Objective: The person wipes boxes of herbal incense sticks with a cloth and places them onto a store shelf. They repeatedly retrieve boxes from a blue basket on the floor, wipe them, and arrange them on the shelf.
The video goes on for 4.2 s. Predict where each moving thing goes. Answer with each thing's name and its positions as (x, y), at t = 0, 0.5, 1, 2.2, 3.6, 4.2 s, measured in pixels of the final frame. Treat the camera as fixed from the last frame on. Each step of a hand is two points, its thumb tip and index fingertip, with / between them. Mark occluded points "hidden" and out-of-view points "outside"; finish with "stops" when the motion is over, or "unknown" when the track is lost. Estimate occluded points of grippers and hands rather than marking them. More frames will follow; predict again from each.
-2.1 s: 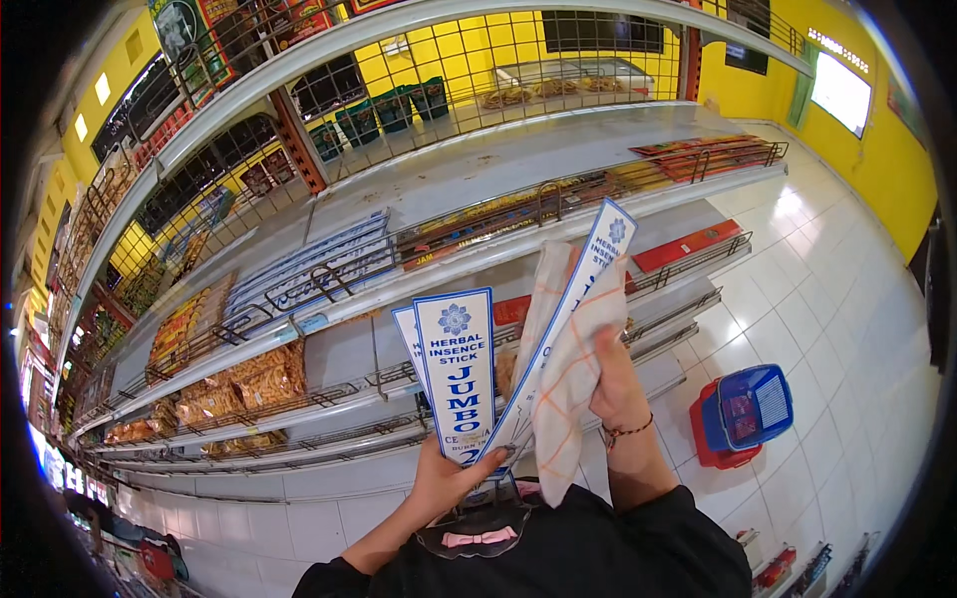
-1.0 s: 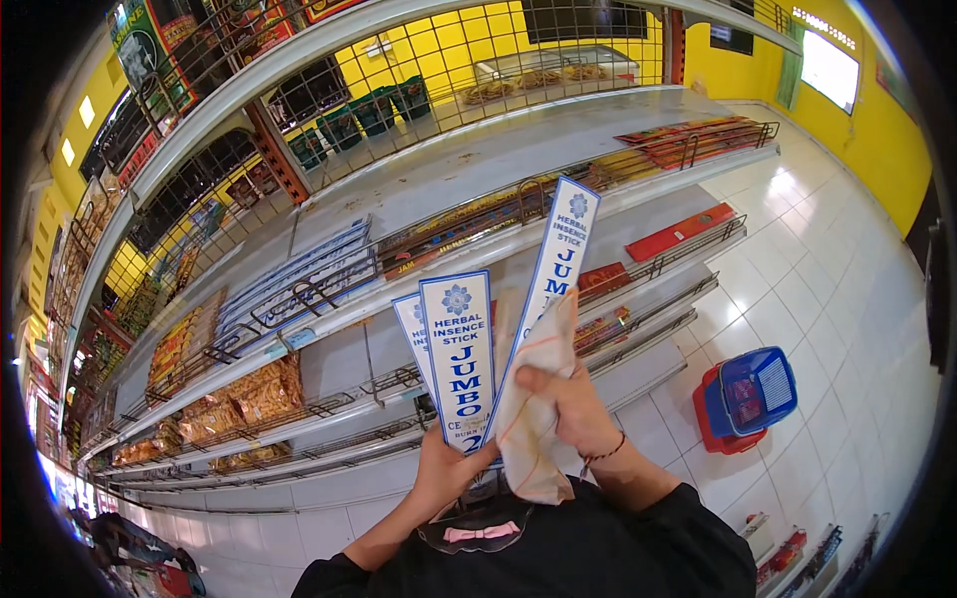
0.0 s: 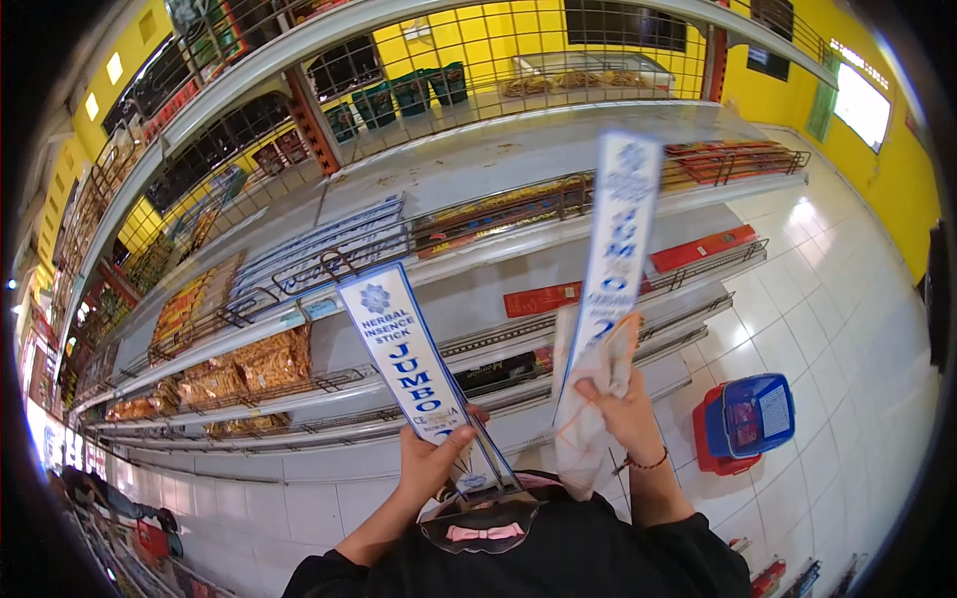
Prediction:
bunch of blue and white incense boxes: (411, 377) (439, 388) (422, 403) (465, 404) (468, 395) (473, 402)
white cloth with orange checks: (589, 396) (533, 445) (529, 453) (522, 381) (613, 358) (564, 374)
left hand: (476, 430)/(474, 410) (478, 435)/(478, 416) (456, 435)/(455, 418) (482, 447)/(488, 433) (499, 453)/(491, 443) (499, 456)/(491, 445)
right hand: (577, 387)/(580, 369) (512, 454)/(512, 446) (504, 465)/(510, 449) (526, 365)/(508, 336) (656, 278)/(639, 261) (555, 345)/(550, 324)

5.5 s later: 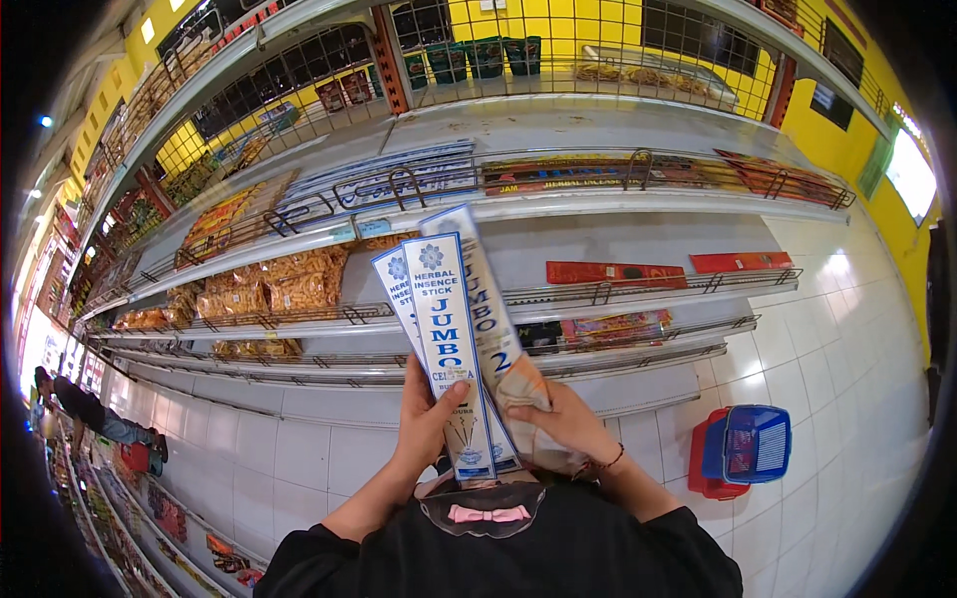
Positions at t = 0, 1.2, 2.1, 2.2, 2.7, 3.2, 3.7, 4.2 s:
bunch of blue and white incense boxes: (453, 356) (400, 368) (312, 340) (302, 338) (295, 314) (269, 311) (240, 301) (273, 161)
white cloth with orange checks: (535, 426) (545, 389) (504, 303) (481, 306) stops
left hand: (463, 384)/(436, 344) (398, 384)/(424, 365) (319, 363)/(341, 341) (296, 360)/(334, 336) (293, 338)/(340, 331) (275, 346)/(313, 331) (229, 328)/(274, 289) (311, 387)/(339, 339)
right hand: (514, 412)/(513, 392) (545, 357)/(541, 349) (524, 233)/(537, 228) (518, 237)/(526, 239) (261, 316)/(268, 230) (246, 338)/(263, 262) (286, 369)/(252, 300) (323, 179)/(289, 134)

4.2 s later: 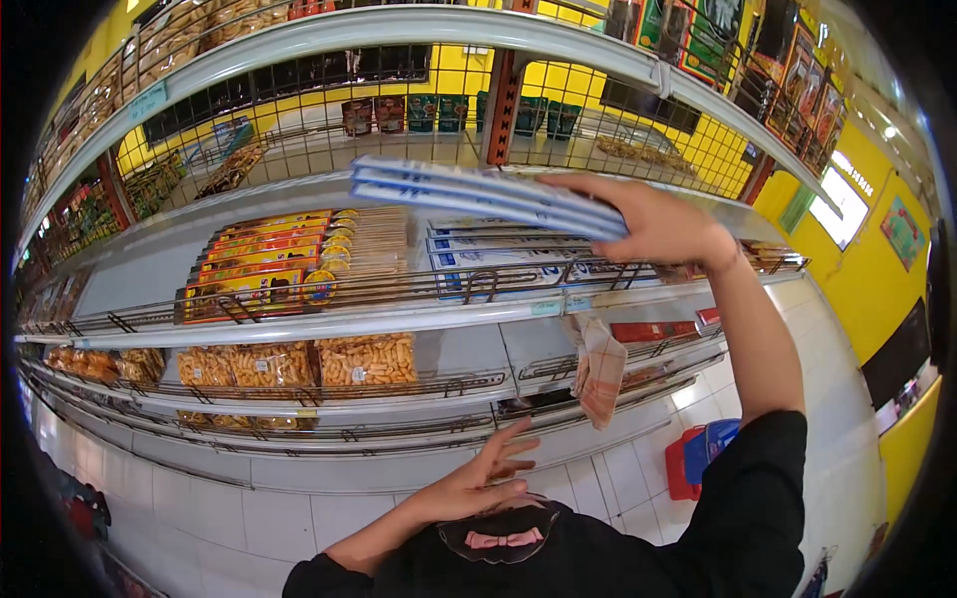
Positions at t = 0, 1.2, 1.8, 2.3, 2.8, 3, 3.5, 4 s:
bunch of blue and white incense boxes: (490, 199) (506, 214) (515, 212) (519, 214) (524, 224) stops
left hand: (524, 482)/(524, 422) (456, 202)/(448, 178) (474, 211)/(464, 199) (471, 219)/(455, 200) (473, 228)/(455, 212) (479, 229)/(458, 212) (477, 222)/(463, 214) (451, 193)/(439, 189)
right hand: (605, 254)/(550, 179) (565, 225)/(524, 200) (565, 215)/(544, 198) (576, 223)/(554, 199) (586, 234)/(559, 212) (598, 238)/(564, 212) (606, 238)/(569, 213) (628, 232)/(604, 187)

